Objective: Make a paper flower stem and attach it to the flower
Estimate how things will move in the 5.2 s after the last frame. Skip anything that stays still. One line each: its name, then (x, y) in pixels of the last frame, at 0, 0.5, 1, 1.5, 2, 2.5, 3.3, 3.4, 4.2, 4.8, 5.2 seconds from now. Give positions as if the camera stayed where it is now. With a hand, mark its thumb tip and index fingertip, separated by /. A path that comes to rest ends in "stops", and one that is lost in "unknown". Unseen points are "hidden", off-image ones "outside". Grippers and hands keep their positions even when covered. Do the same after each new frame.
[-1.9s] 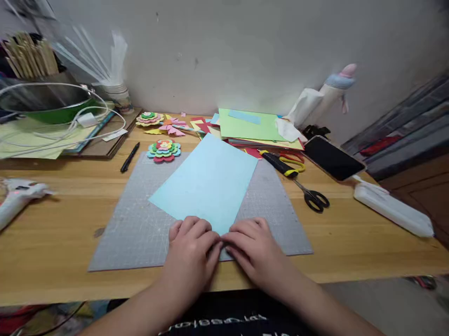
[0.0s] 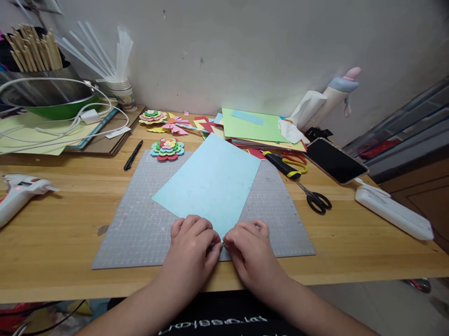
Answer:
light blue paper sheet: (212, 183) (213, 183) (212, 181) (212, 182) (211, 181) (211, 181) (212, 182) (211, 183) (210, 180) (210, 176) (211, 173)
thin wooden stick: (223, 244) (222, 242) (222, 242) (221, 240) (219, 237) (219, 234) (214, 232) (212, 233) (207, 216) (210, 209) (213, 202)
left hand: (215, 238)/(216, 245) (195, 217)/(201, 209) (195, 218)/(201, 209) (195, 217)/(201, 209) (195, 219)/(201, 209) (214, 232)/(216, 237) (204, 230)/(208, 231) (190, 221)/(194, 215) (167, 216)/(184, 206) (159, 219)/(182, 201) (159, 213)/(177, 197)
right hand: (231, 240)/(224, 248) (230, 241)/(235, 257) (228, 242)/(234, 257) (234, 257)/(223, 256) (236, 263)/(223, 257) (232, 258)/(217, 244) (219, 269)/(210, 232) (218, 263)/(207, 232) (193, 236)/(202, 198) (191, 214)/(197, 185) (193, 198)/(194, 177)

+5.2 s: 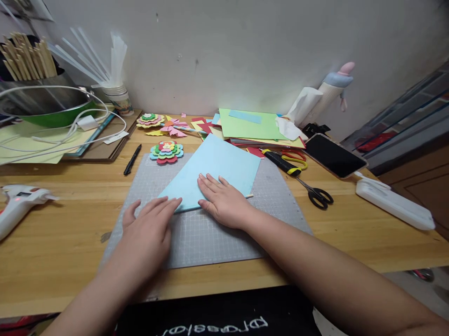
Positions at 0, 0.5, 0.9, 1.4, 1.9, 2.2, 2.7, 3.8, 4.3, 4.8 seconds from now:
light blue paper sheet: (212, 174) (213, 171) (212, 169) (215, 165) (218, 164) (218, 164) (215, 163) (216, 202) stops
left hand: (162, 217)/(180, 199) (160, 202)/(167, 187) (142, 188)/(148, 175) (167, 187)/(174, 174) (198, 188)/(198, 188) (196, 184)/(197, 191) (196, 183)/(195, 193) (159, 221)/(160, 201) unknown
right hand: (196, 200)/(195, 179) (193, 190)/(189, 173) (192, 185)/(189, 166) unknown

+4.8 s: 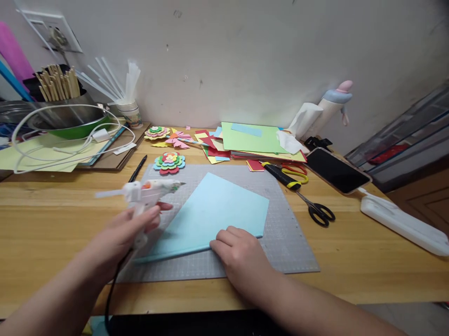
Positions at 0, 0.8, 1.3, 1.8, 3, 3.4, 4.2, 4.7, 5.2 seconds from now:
light blue paper sheet: (213, 215) (224, 201) (223, 199) (221, 203) (214, 213) (214, 214) (213, 215) stops
white hot glue gun: hidden (219, 210) (220, 210) (204, 215) (151, 230) (148, 236) (98, 215) (73, 204) (73, 204)
right hand: (217, 244)/(217, 254) (216, 246)/(217, 254) (216, 246)/(217, 254) (216, 245)/(217, 255) (219, 243)/(215, 255) (220, 243)/(215, 255) (219, 242)/(214, 254) (215, 246)/(211, 251) (217, 264)/(208, 242)

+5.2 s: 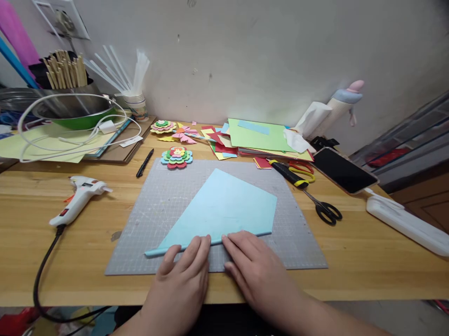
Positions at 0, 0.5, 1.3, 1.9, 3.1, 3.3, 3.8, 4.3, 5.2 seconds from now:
light blue paper sheet: (220, 209) (221, 208) (222, 206) (222, 204) (223, 198) (224, 198) (223, 196) stops
left hand: (204, 264)/(209, 249) (214, 264)/(210, 232) (213, 250)/(204, 219) (213, 240)/(203, 208) (223, 237)/(203, 195) (222, 238)/(203, 193) (222, 228)/(202, 186) (220, 221)/(203, 180) (207, 208)/(206, 214)
right hand: (228, 257)/(219, 236) (223, 271)/(220, 232) (217, 253)/(219, 219) (213, 243)/(218, 208) (212, 223)/(213, 197) unknown

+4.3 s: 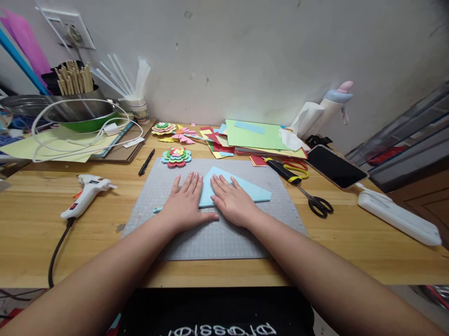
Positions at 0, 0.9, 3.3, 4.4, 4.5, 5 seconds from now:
light blue paper sheet: (219, 189) (218, 189) (211, 214) (220, 210) (220, 211) (214, 217)
white hot glue gun: (91, 190) (91, 190) (123, 181) (215, 203) (212, 202) (195, 209)
left hand: (217, 214)/(201, 177) (204, 202)/(203, 208) (137, 189)/(132, 193) (221, 202)/(208, 222) (219, 202)/(208, 221) (203, 208)/(201, 216)

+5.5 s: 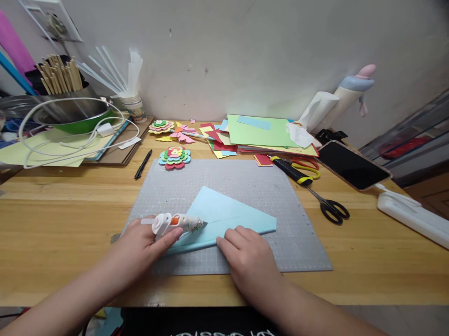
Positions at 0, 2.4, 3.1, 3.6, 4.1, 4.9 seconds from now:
light blue paper sheet: (213, 223) (212, 224) (210, 223) (210, 220) (207, 214) (206, 211)
white hot glue gun: (172, 225) (107, 199) stops
left hand: (180, 227)/(181, 234) (123, 209)/(91, 213) (195, 269)/(203, 253) (208, 267)/(195, 231) (201, 237)/(190, 206) (204, 224)/(189, 194)
right hand: (223, 240)/(218, 248) (227, 240)/(220, 250) (225, 256)/(217, 233) (221, 256)/(223, 219) (212, 232)/(219, 200) (211, 213)/(216, 188)

